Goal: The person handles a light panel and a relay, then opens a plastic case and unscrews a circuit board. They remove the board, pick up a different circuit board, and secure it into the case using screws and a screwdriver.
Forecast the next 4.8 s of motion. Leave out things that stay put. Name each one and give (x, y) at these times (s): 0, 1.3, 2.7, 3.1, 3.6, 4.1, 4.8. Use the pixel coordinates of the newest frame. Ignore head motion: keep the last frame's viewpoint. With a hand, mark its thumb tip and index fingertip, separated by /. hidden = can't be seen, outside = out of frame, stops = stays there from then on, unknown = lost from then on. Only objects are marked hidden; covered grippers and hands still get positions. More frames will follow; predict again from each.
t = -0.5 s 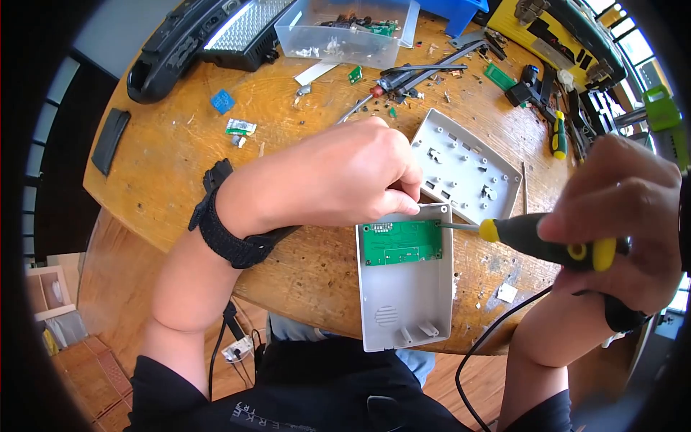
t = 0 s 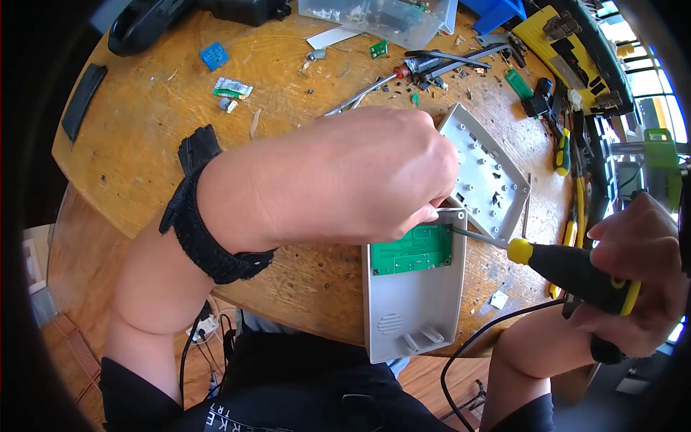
black and yellow screwdriver: (551, 264) hidden hidden hidden hidden hidden (553, 227)

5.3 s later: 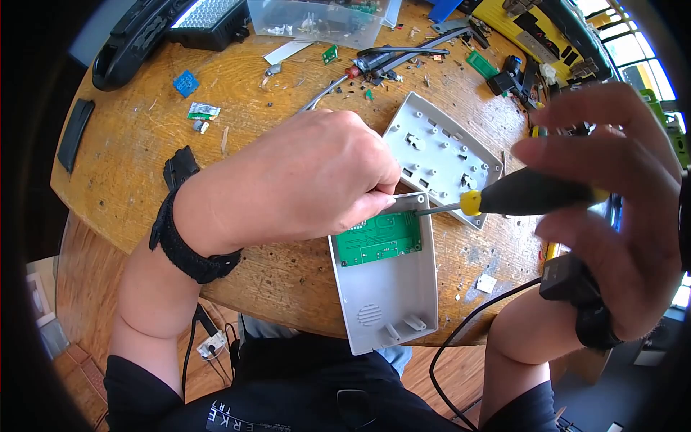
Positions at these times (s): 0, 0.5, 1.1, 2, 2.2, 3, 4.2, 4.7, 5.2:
black and yellow screwdriver: (506, 197) (503, 192) (508, 206) (499, 202) (500, 195) (569, 151) (557, 152) (557, 155) (553, 158)
right hand: (539, 201)/(543, 146) (545, 203)/(548, 152) (548, 199)/(551, 151) (551, 205)/(550, 160) (552, 204)/(550, 160) (596, 164)/(590, 135) (589, 143)/(582, 126) (585, 148)/(577, 125) (584, 147)/(580, 127)

